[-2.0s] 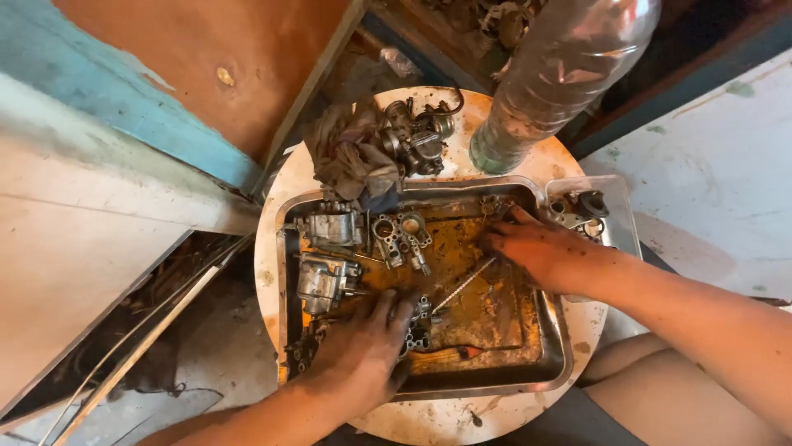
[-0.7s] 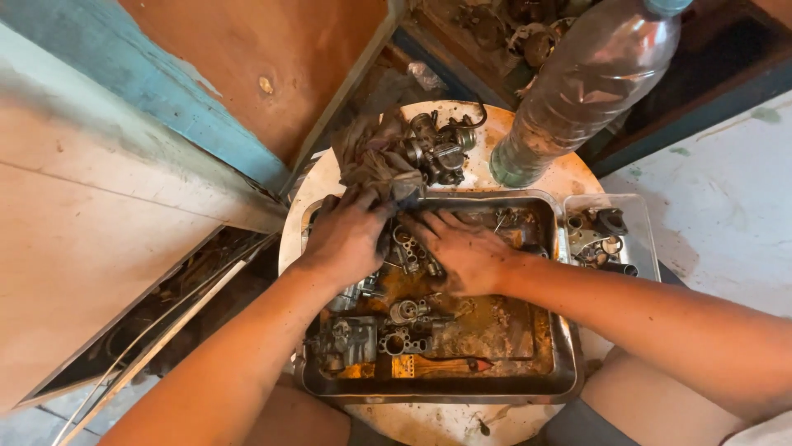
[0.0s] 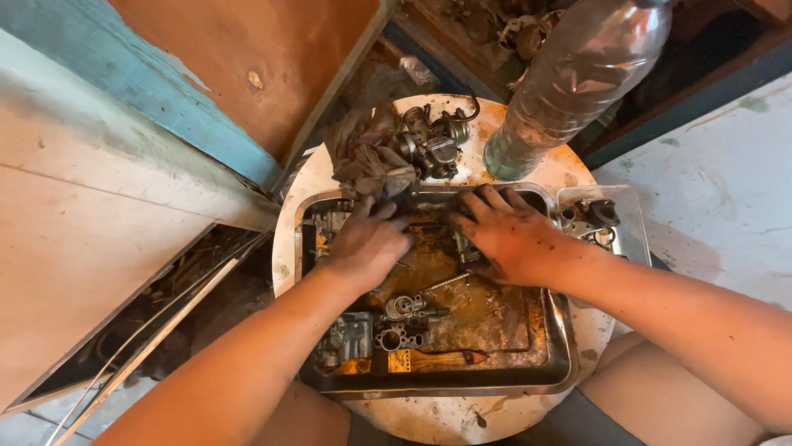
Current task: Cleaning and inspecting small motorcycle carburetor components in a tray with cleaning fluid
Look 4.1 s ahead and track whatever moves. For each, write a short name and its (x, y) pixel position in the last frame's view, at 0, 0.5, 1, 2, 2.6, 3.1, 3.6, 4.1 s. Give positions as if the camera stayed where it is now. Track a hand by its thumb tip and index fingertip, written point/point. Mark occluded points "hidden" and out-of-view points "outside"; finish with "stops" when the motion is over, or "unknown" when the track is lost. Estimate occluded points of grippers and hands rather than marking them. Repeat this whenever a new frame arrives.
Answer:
carburetor body with round bores: (468, 244) (470, 237) (471, 233) (469, 236) (481, 228) stops
silver carburetor float bowl: (329, 227) (329, 227) (329, 227) (329, 227) (329, 227) (337, 219) (347, 217) (347, 217)
left hand: (393, 255)/(401, 253) (391, 244)/(403, 242) (401, 222)/(408, 215) (360, 213)/(357, 210) (326, 309)/(327, 306) (315, 323)/(313, 323) (319, 318)/(321, 318) (349, 296)/(344, 296)
right hand: (475, 278)/(456, 220) (482, 255)/(465, 217) (487, 232)/(470, 198) (477, 243)/(459, 217) (430, 262)/(382, 248) (423, 254)/(390, 226) (392, 253)/(376, 233) (387, 252)/(381, 258)

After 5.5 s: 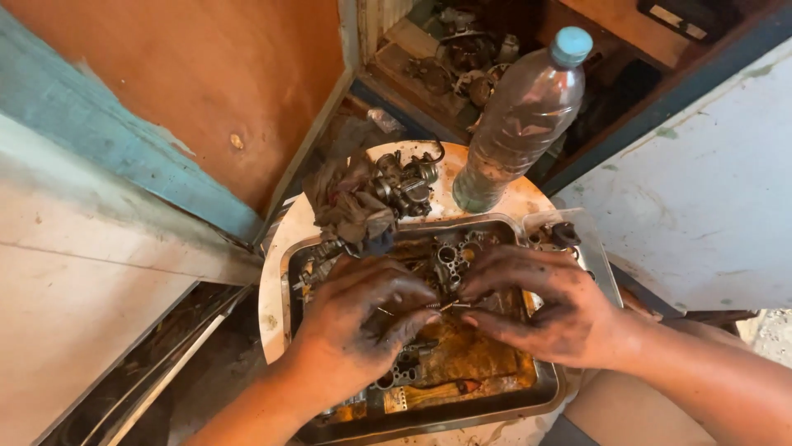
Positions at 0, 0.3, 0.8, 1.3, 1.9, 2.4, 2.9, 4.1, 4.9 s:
tiny coil spring: (433, 311) (440, 312) (444, 314) (444, 320) hidden hidden hidden (446, 297) (444, 298)
small brass needle screw: (462, 305) (465, 311) (461, 311) (458, 321) (454, 326) (451, 314) hidden (461, 294) (457, 299)
left hand: (440, 321)/(428, 305) (446, 324)/(435, 311) (448, 329)/(439, 314) (450, 331)/(441, 323) (448, 334)/(444, 329) (455, 331)/(444, 324) (451, 326)/(439, 312) (444, 311)/(440, 295) (448, 309)/(439, 300)
right hand: (464, 324)/(462, 297) (470, 330)/(469, 300) (470, 323)/(464, 301) (466, 333)/(462, 307) (461, 334)/(451, 320) (468, 310)/(457, 308) (463, 307)/(456, 294) (472, 300)/(463, 291) (470, 310)/(456, 297)

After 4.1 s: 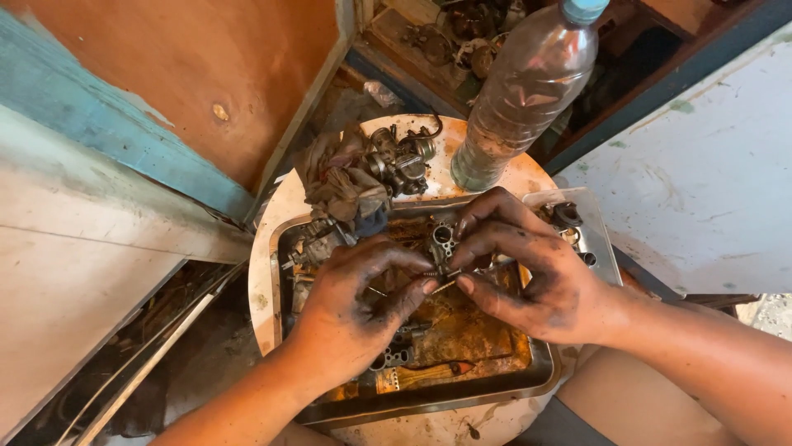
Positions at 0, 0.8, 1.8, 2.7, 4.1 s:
left hand: (434, 292)/(430, 275) (438, 290)/(429, 280) (421, 297)/(417, 285) (404, 289)/(404, 279) (401, 294)/(400, 280)
right hand: (464, 281)/(454, 271) (462, 291)/(447, 277) (456, 278)/(449, 264) (478, 238)/(468, 232) (452, 251)/(443, 248)

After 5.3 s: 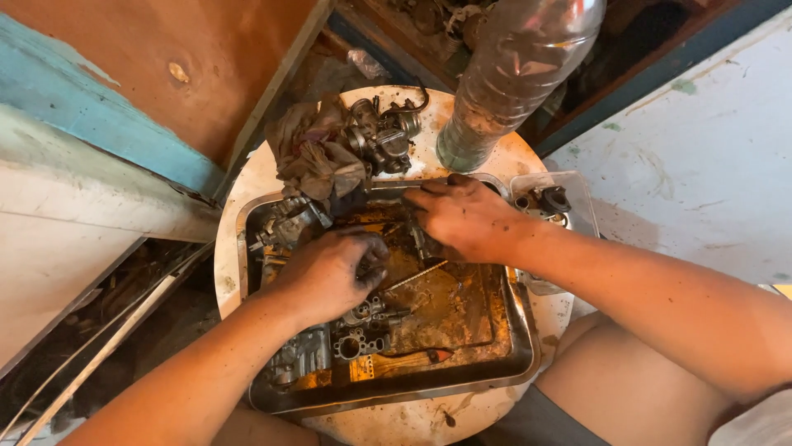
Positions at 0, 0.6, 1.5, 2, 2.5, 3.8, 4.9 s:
carburetor body with jet towers: (363, 330) (363, 330) (372, 320) (374, 321) (382, 292) (302, 238) (383, 277)
long dark-handled screwdriver: (434, 268) (434, 268) (434, 268) hidden hidden (400, 290) (425, 344)
left hand: (384, 275)/(376, 265) (385, 277)/(372, 269) (378, 352)/(373, 279) (358, 365)/(368, 292) (389, 339)/(360, 270) (251, 222)/(286, 224) (379, 333)/(343, 265)
right hand: (446, 249)/(434, 226) (436, 243)/(426, 220) (454, 268)/(413, 247) (416, 335)/(427, 318) (408, 328)/(389, 299) (416, 274)/(413, 277) (455, 342)/(445, 334)

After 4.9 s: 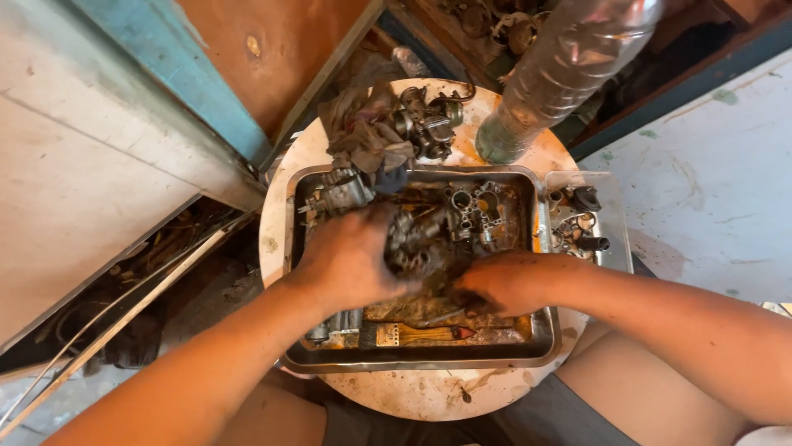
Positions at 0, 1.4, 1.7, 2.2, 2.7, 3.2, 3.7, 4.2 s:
carburetor body with jet towers: (421, 245) (401, 307) (404, 303) (392, 305) (392, 305) (392, 305) (392, 305) (404, 300)
green-handled screwdriver: hidden (367, 224) (366, 226) (445, 216) (427, 195) (426, 184) (456, 176) (436, 203)
long dark-handled screwdriver: (455, 310) (473, 299) stops
left hand: (421, 287)/(390, 225) (406, 330)/(397, 263) (390, 328)/(395, 271) (422, 248)/(409, 221) (419, 216)/(422, 206) (414, 198)/(410, 191) (402, 280)/(384, 219) (375, 330)/(413, 256)
right hand: (485, 310)/(475, 304) (413, 241)/(398, 238) (434, 242)/(428, 248) (461, 207)/(450, 207) (478, 188)/(468, 170) (460, 209)/(451, 217) (470, 194)/(481, 205) (448, 217)/(438, 175)

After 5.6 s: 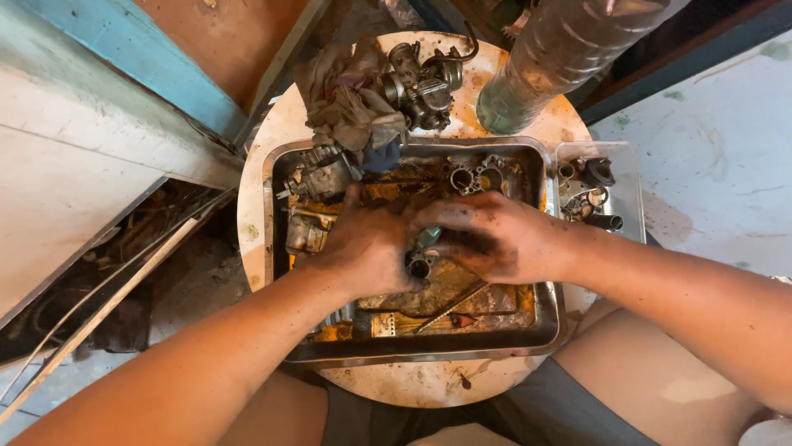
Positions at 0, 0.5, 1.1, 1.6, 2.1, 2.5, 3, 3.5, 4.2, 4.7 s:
carburetor body with jet towers: (418, 258) (415, 262) (411, 261) (410, 259) (407, 246) (400, 256) (403, 248) (393, 258) stops
green-handled screwdriver: (428, 238) (416, 253) hidden hidden (415, 233) (396, 264) (469, 167) (466, 167) (467, 174) (456, 182)
left hand: (424, 291)/(425, 207) (414, 292)/(415, 205) (409, 287)/(414, 205) (403, 288)/(412, 206) (405, 286)/(403, 203) (400, 270)/(396, 219) (408, 291)/(424, 251) (413, 279)/(423, 263) (424, 268)/(430, 260) (390, 281)/(404, 265)
right hand: (437, 251)/(409, 237) (433, 257)/(404, 243) (440, 263)/(402, 266) (423, 273)/(413, 270) (434, 228)/(427, 221) (430, 264)/(393, 249) (487, 154)/(479, 120) (483, 154)/(477, 123) (472, 169)/(493, 139) (462, 179)/(475, 151)

